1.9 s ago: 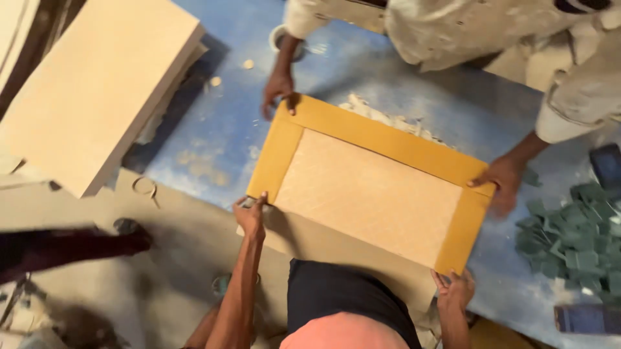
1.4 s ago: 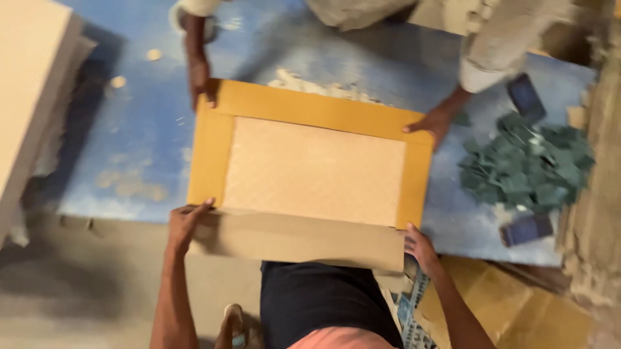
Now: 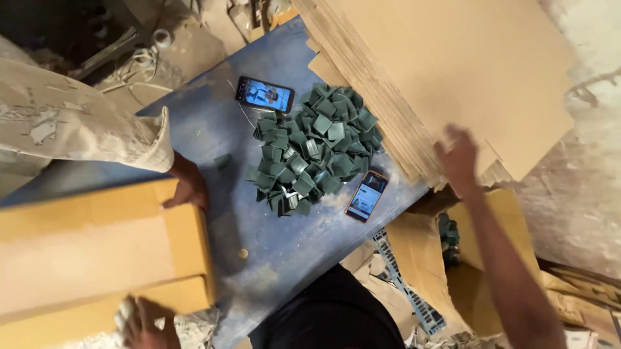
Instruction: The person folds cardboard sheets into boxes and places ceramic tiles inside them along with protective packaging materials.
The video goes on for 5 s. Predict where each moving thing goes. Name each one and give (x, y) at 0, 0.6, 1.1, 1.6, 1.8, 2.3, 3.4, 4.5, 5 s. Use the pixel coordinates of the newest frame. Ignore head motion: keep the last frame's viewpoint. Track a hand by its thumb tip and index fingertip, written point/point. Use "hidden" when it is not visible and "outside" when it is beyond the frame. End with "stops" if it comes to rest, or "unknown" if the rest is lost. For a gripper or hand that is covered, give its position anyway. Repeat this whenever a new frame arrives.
die-cut cardboard box sheet: (461, 68) (490, 56) (301, 98) (88, 341) outside outside outside outside outside
green plastic corner protector: hidden hidden hidden hidden hidden hidden hidden (351, 281) (357, 294)
right hand: (432, 144)/(440, 134) (433, 122)/(438, 104) (358, 226)/(353, 208) outside outside outside/(170, 346) (284, 289)/(287, 265) (353, 273)/(351, 269) (359, 285)/(358, 281)

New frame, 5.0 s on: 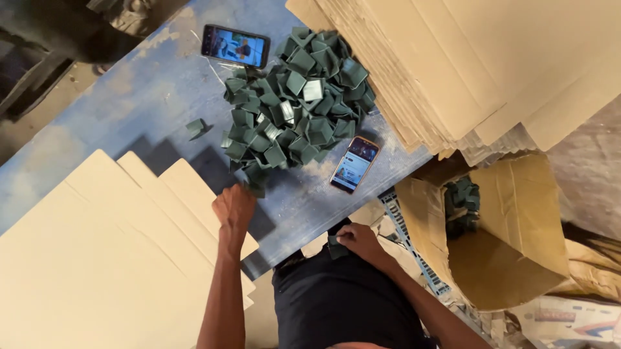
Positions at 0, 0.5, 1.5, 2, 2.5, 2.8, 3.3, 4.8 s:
green plastic corner protector: (337, 248) (331, 254) (331, 269) (327, 260) (322, 255) (312, 236) (277, 218) (317, 210)
green plastic corner protector: (252, 186) (304, 290) (305, 291) (279, 292) (242, 300) (252, 277) (259, 274) (259, 272)
left hand: (246, 191)/(243, 198) (290, 298)/(292, 289) (304, 308)/(308, 288) (276, 286)/(283, 280) (246, 300)/(236, 303) (259, 278)/(252, 283) (265, 276)/(259, 276) (267, 269)/(259, 271)
right hand: (339, 240)/(340, 235) (338, 255)/(332, 243) (336, 278)/(331, 258) (337, 273)/(329, 255) (328, 267)/(324, 248) (313, 250)/(314, 238) (277, 226)/(281, 217) (313, 216)/(318, 217)

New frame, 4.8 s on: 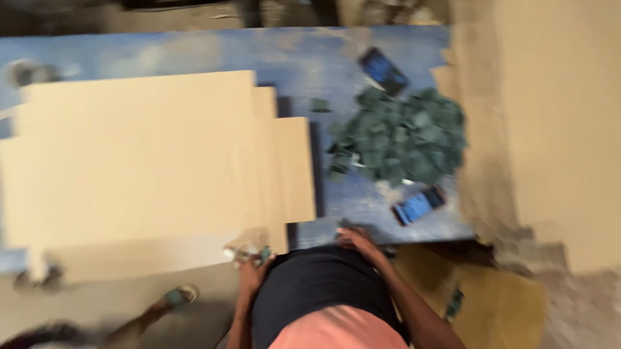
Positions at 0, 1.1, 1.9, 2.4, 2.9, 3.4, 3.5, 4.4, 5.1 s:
die-cut cardboard box sheet: (147, 174) (147, 174) (147, 174) (147, 174) (147, 174) (147, 174) (147, 174) (147, 174) (121, 222)
green plastic corner protector: (344, 228) (325, 254) (290, 249) (259, 255) (266, 230) (294, 234) (293, 238) (282, 231) (283, 234)
green plastic corner protector: (262, 256) hidden hidden (254, 281) (229, 278) outside outside (22, 287) outside
left hand: (274, 256)/(259, 257) (262, 280)/(247, 276) (256, 291)/(237, 278) (264, 285)/(251, 285) (235, 283)/(227, 275) outside outside/(7, 299) (7, 287)/(40, 294) outside
right hand: (341, 230)/(339, 235) (322, 249)/(325, 251) (294, 253)/(292, 252) (261, 245)/(260, 243) (260, 234)/(264, 230) (282, 229)/(288, 228) (281, 232)/(289, 226) (279, 229)/(280, 225) (278, 235)/(287, 232)

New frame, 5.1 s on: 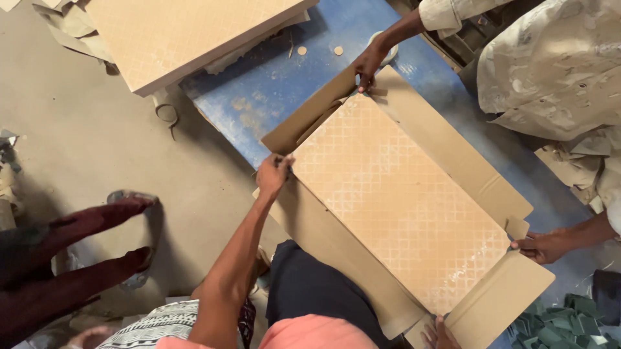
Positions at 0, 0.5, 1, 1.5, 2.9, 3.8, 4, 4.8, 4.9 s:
die-cut cardboard box sheet: (398, 208) (383, 212) (393, 202) (378, 207) (390, 199) (565, 156) (565, 156) hidden hidden
left hand: (291, 160)/(282, 164) (285, 171)/(268, 150) (296, 188)/(299, 158) (292, 173)/(284, 175) (371, 255)/(402, 242) (409, 342)/(418, 320) (412, 348)/(419, 321) outside outside
right hand: (441, 317)/(437, 315) (432, 322)/(437, 319) (434, 329)/(454, 317) (431, 319)/(422, 315) (440, 306)/(438, 310) outside outside outside outside

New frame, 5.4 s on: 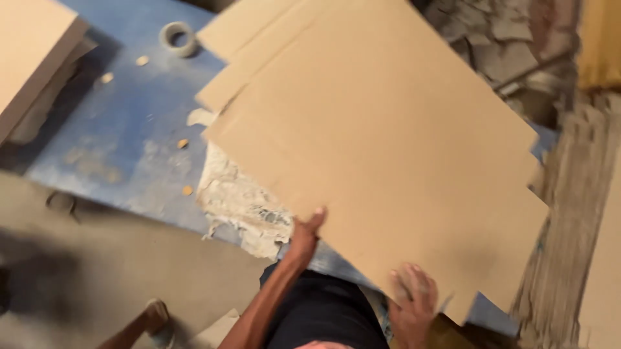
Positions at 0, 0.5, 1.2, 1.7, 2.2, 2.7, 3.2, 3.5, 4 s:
die-cut cardboard box sheet: (374, 155) (229, 142) (246, 132) (245, 139) (278, 136) (290, 134) stops
green plastic corner protector: hidden hidden hidden hidden hidden (432, 251) (437, 309) (429, 315) (428, 314)
green plastic corner protector: hidden hidden hidden hidden hidden hidden (453, 307) (371, 294) hidden
left hand: (322, 209)/(320, 198) (189, 225)/(170, 231) (267, 195)/(232, 219) (266, 214)/(230, 221) (339, 272)/(309, 254) (373, 292)/(352, 262) (450, 314)/(453, 295) (371, 298)/(370, 281) (313, 256)/(306, 252)
right hand: (388, 289)/(394, 272) (259, 267)/(256, 249) (293, 256)/(298, 241) (401, 276)/(397, 272) (432, 220)/(420, 223) (443, 256)/(435, 258) (444, 301)/(437, 302) (433, 313)/(423, 302) (432, 320)/(428, 312)

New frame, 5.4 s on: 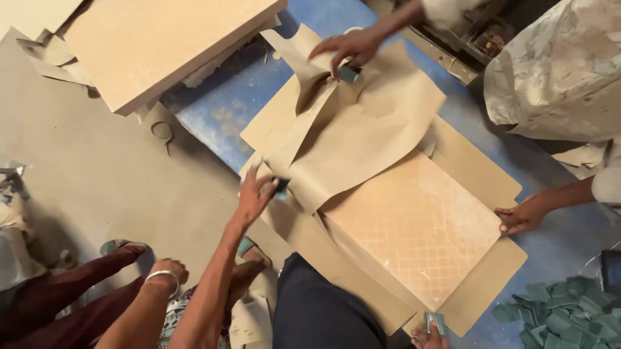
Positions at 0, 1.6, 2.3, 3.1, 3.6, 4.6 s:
green plastic corner protector: (435, 323) (481, 303) (464, 294) (458, 307) (455, 314) hidden
green plastic corner protector: (280, 188) (307, 149) (311, 154) (281, 157) (282, 160) hidden
left hand: (279, 185)/(275, 180) (301, 143)/(298, 142) (307, 148)/(302, 151) (283, 155)/(277, 162) (283, 153)/(284, 167) (273, 176)/(280, 151)
right hand: (432, 319)/(426, 315) (468, 287)/(466, 286) (464, 290)/(460, 288) unknown

